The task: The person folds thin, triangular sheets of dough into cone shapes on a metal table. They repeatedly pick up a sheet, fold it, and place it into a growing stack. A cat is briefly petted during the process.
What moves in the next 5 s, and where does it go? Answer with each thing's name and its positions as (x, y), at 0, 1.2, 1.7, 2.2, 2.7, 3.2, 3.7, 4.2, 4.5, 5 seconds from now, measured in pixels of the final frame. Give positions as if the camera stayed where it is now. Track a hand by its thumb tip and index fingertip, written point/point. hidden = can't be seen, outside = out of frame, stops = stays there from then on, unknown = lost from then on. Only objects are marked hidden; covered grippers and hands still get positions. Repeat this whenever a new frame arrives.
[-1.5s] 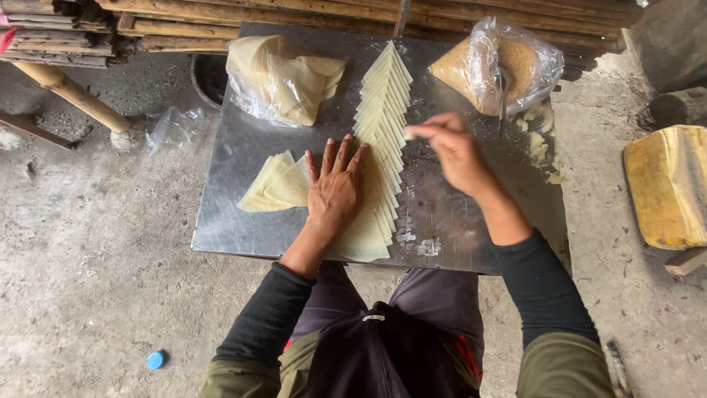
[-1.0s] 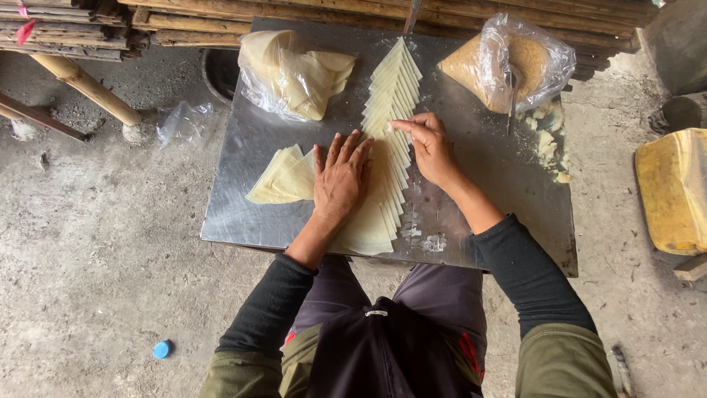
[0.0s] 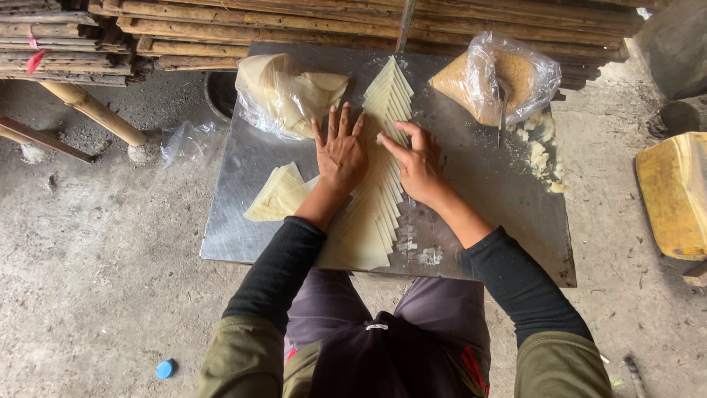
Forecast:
left hand: (360, 138)/(361, 111) (369, 137)/(366, 112) (360, 139)/(367, 113) (359, 142)/(366, 114) (360, 143)/(367, 113) (359, 143)/(367, 114) (365, 134)/(364, 110) (367, 127)/(364, 121) (367, 107)/(371, 88) (363, 113)/(372, 94)
right hand: (405, 156)/(380, 137) (413, 145)/(384, 144) (412, 126)/(384, 122) (412, 111)/(385, 107) (416, 119)/(382, 115) (417, 107)/(386, 102) (417, 103)/(386, 99) (414, 103)/(387, 98) (408, 104)/(387, 97) (412, 103)/(397, 92)

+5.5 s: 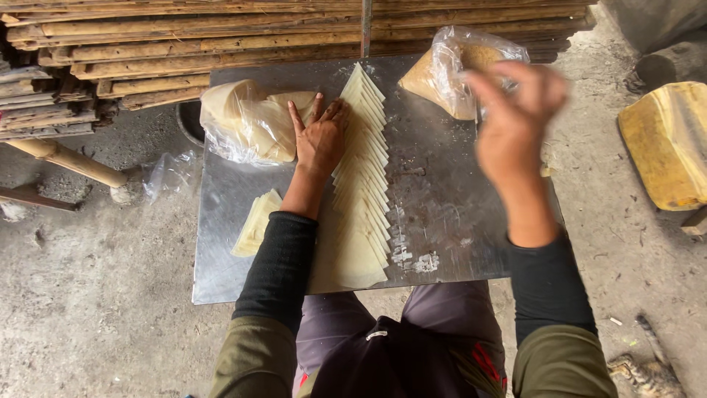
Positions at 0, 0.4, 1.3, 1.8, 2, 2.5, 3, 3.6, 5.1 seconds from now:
small lump of pale dough paste: hidden hidden (516, 123) (439, 112) (374, 109) hidden hidden hidden hidden
right hand: (500, 93)/(468, 85) (544, 126)/(526, 109) (533, 128)/(513, 125) (461, 120)/(441, 119) (400, 127)/(372, 110) (390, 110)/(360, 103) (382, 87)/(368, 78) (389, 96)/(357, 97) (377, 72)/(356, 71)

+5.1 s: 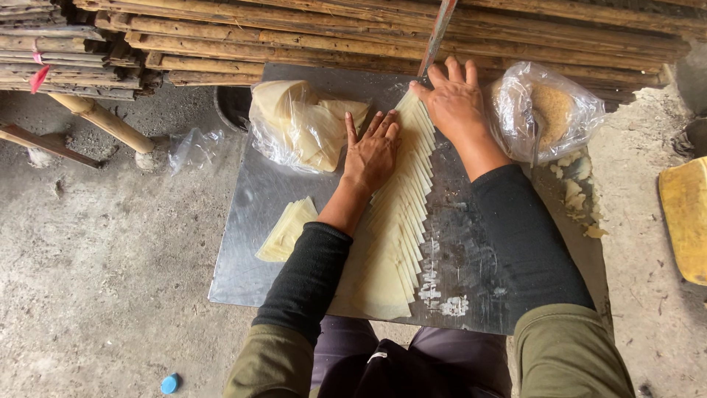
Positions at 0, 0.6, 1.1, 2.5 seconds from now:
right hand: (433, 92)/(410, 87) (438, 87)/(417, 80) (445, 108)/(416, 106) (467, 143)/(466, 123)

